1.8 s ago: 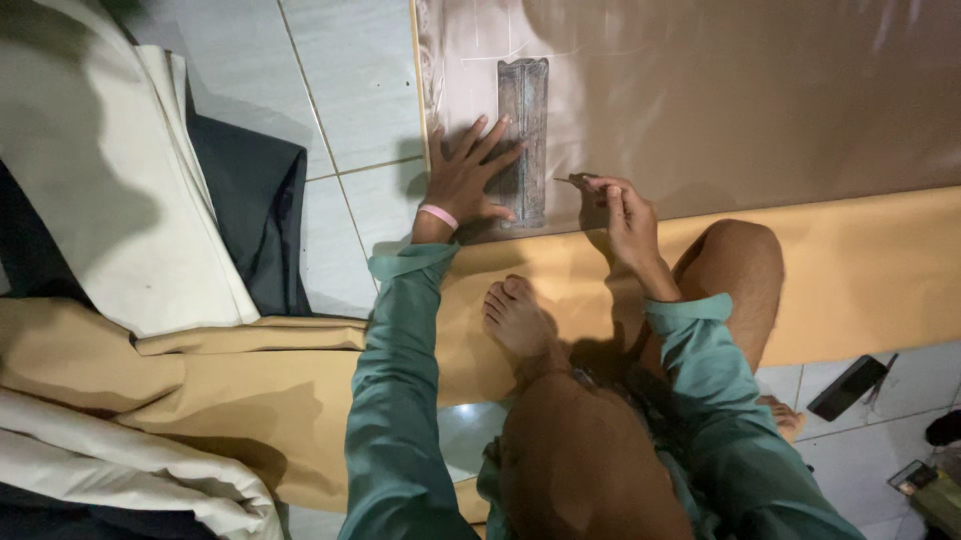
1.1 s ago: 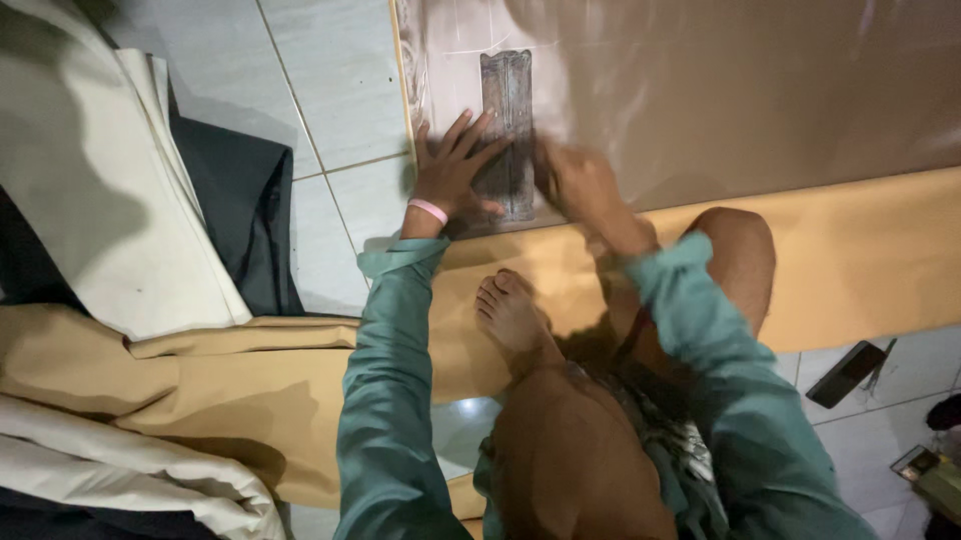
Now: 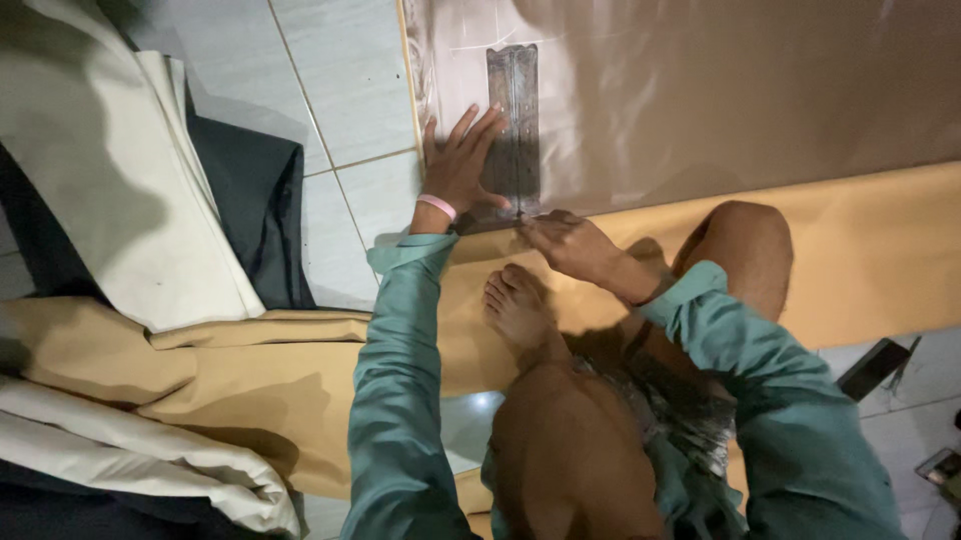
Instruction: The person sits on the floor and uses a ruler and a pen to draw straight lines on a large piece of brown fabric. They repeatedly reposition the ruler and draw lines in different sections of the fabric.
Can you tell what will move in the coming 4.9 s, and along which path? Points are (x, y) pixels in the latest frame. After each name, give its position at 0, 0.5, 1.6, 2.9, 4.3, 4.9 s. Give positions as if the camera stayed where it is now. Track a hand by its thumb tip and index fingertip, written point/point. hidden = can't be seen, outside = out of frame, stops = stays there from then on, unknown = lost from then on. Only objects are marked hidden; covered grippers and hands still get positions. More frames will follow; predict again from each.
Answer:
grey metal ruler template: (514, 131) (543, 146) (541, 141) (537, 139) (575, 148) (570, 145)
thin pen: (532, 220) (594, 188) (603, 181) (570, 224) (627, 191) (626, 190)
left hand: (503, 214)/(502, 121) (539, 224)/(549, 149) (537, 224)/(549, 145) (532, 221)/(544, 144) (569, 224)/(583, 154) (567, 226)/(579, 152)
right hand: (543, 220)/(525, 207) (621, 194)/(608, 186) (640, 188)/(621, 183) (571, 242)/(560, 230) (657, 201)/(645, 193) (659, 196)/(644, 189)

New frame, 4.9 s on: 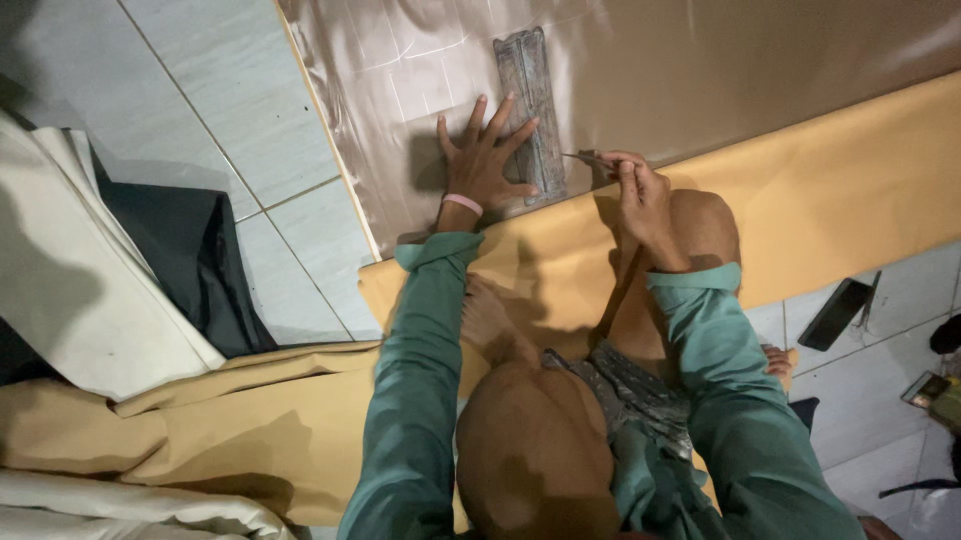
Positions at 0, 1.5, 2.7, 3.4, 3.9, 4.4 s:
grey metal ruler template: (530, 117) (519, 120) (540, 108) (601, 74) stops
thin pen: (587, 158) (586, 179) hidden hidden hidden hidden
black smartphone: (835, 314) (835, 314) (835, 314) (835, 314) (805, 273) outside
left hand: (537, 203)/(535, 125) (525, 203)/(526, 126) (557, 192)/(545, 139) (592, 214)/(599, 197) (640, 136)/(648, 96) (758, 210)/(767, 154)
right hand: (622, 159)/(607, 153) (592, 193)/(579, 190) (826, 192)/(807, 192) (737, 164)/(762, 133) (767, 288)/(795, 291) outside

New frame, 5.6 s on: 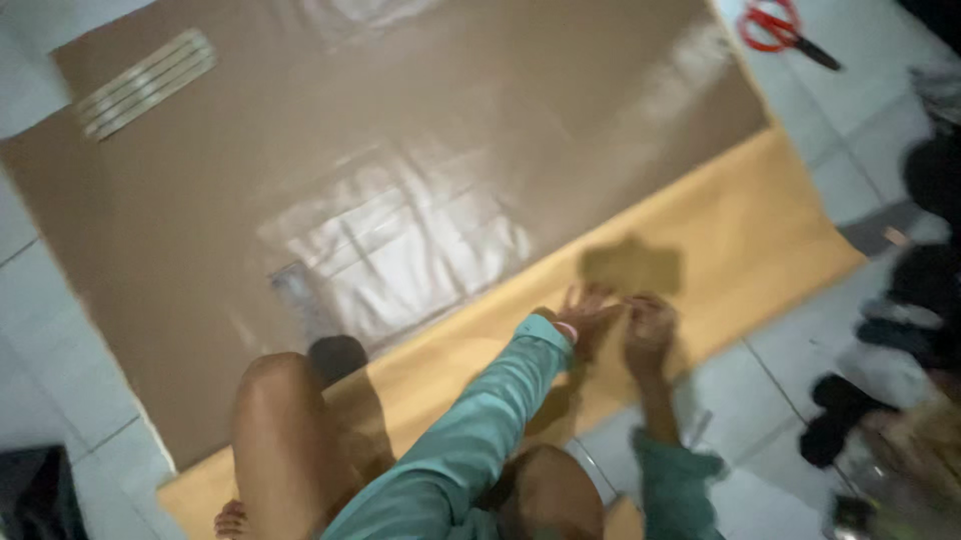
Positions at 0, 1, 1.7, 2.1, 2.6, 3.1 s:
grey metal ruler template: (311, 310) (311, 310) (306, 289) (304, 271) (297, 266) (298, 264)
left hand: (594, 333)/(591, 296) (435, 380)/(435, 371) (283, 305)/(263, 287) (317, 316)/(289, 269) stops
right hand: (543, 344)/(543, 309) (561, 383)/(556, 365) (362, 331)/(344, 284) (357, 319)/(340, 274) (347, 316)/(337, 273) (350, 314)/(339, 272)

